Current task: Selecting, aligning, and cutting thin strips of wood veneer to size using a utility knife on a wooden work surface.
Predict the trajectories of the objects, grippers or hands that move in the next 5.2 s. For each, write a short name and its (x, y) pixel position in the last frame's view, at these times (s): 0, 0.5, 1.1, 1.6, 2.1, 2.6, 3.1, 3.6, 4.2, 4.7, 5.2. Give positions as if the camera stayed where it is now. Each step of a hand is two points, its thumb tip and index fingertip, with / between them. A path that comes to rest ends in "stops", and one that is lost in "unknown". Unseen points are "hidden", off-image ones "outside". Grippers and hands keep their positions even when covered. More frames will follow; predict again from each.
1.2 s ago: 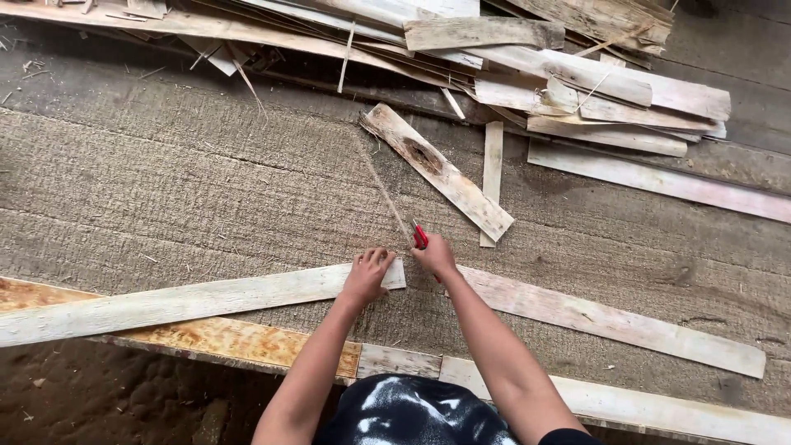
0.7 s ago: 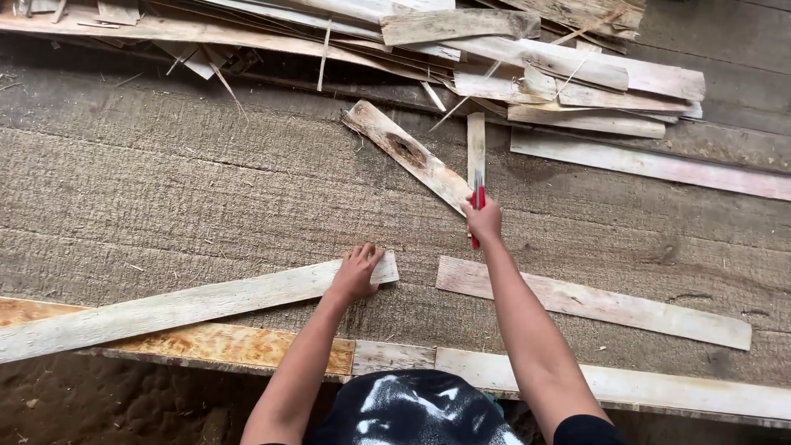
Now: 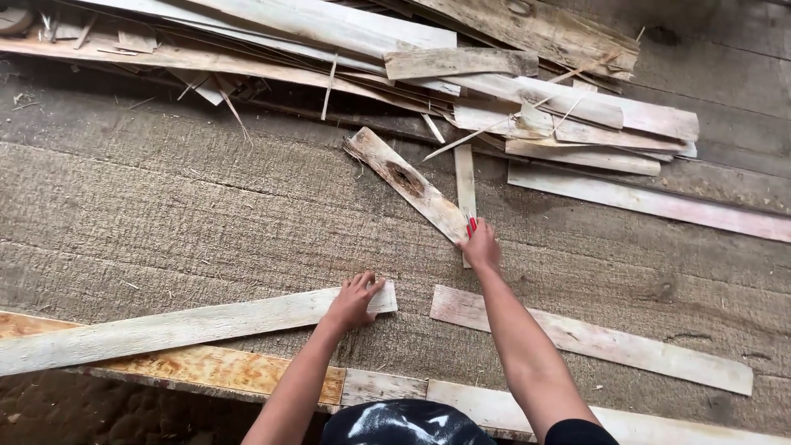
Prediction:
red utility knife: (472, 227) (469, 232) (463, 236) (467, 247) (474, 315) (494, 322) (514, 307) (464, 293) (438, 242) (369, 189) (329, 167)
long pale veneer strip: (173, 328) (164, 330) (150, 335) (137, 344) (159, 368) (215, 332) (286, 262) (247, 229) (202, 163) (131, 122) (94, 96)
veneer piece with dark knot: (414, 189) (412, 194) (411, 195) (413, 204) (407, 263) (400, 304) stops
short narrow veneer strip: (466, 195) (445, 199) (423, 194) hidden hidden hidden hidden hidden hidden hidden hidden
left hand: (371, 317)/(382, 284) (373, 316)/(382, 282) (357, 321)/(361, 289) (358, 325)/(365, 293) (392, 346)/(401, 308) (446, 353)/(458, 318) (427, 310)/(427, 287) (370, 293)/(345, 270) (286, 252)/(280, 243) (257, 215)/(254, 208) (264, 165)/(236, 163)
right hand: (455, 245)/(473, 225) (448, 248)/(470, 231) (446, 250)/(463, 239) (455, 253)/(456, 252) (462, 323)/(463, 320) (473, 327)/(481, 327) (494, 305)/(504, 305) (445, 287)/(456, 291) (421, 240)/(431, 243) (354, 189)/(361, 191) (315, 166)/(323, 168)

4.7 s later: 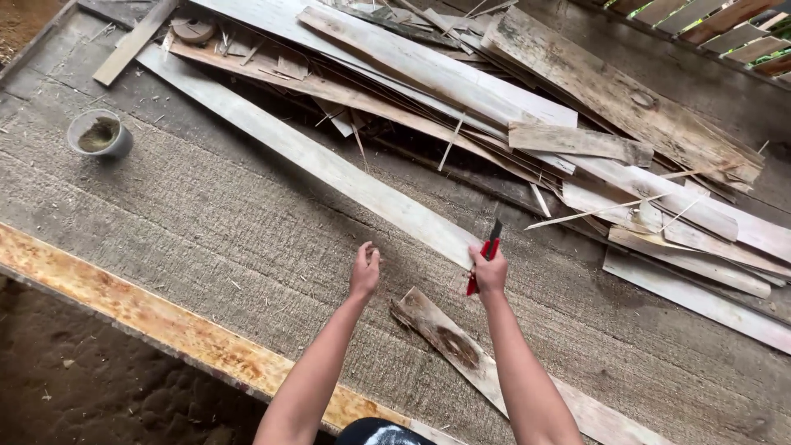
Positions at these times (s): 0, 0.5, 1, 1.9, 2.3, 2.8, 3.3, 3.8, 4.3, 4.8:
red utility knife: (487, 253) (448, 221) (446, 208) (428, 233) (446, 210) (451, 192) (445, 199) (441, 198) (476, 251) (551, 376)
long pale veneer strip: (309, 156) (268, 123) (265, 104) (250, 120) (264, 111) (280, 105) (279, 102) (277, 103) (294, 112) (294, 112)
left hand: (377, 254)/(371, 245) (382, 203)/(355, 194) (363, 188)/(355, 168) (349, 200)/(326, 189) (350, 183)/(331, 164) (350, 170)/(342, 147) (356, 168)/(346, 138) (358, 172)/(354, 142) (400, 244)/(412, 229) (426, 331)/(441, 299)
right hand: (471, 250)/(478, 253) (435, 217)/(440, 221) (430, 209)/(437, 211) (416, 240)/(420, 237) (436, 211)/(439, 212) (440, 187)/(444, 190) (433, 199)/(442, 193) (430, 198)/(445, 190) (466, 247)/(465, 245) (545, 370)/(540, 365)

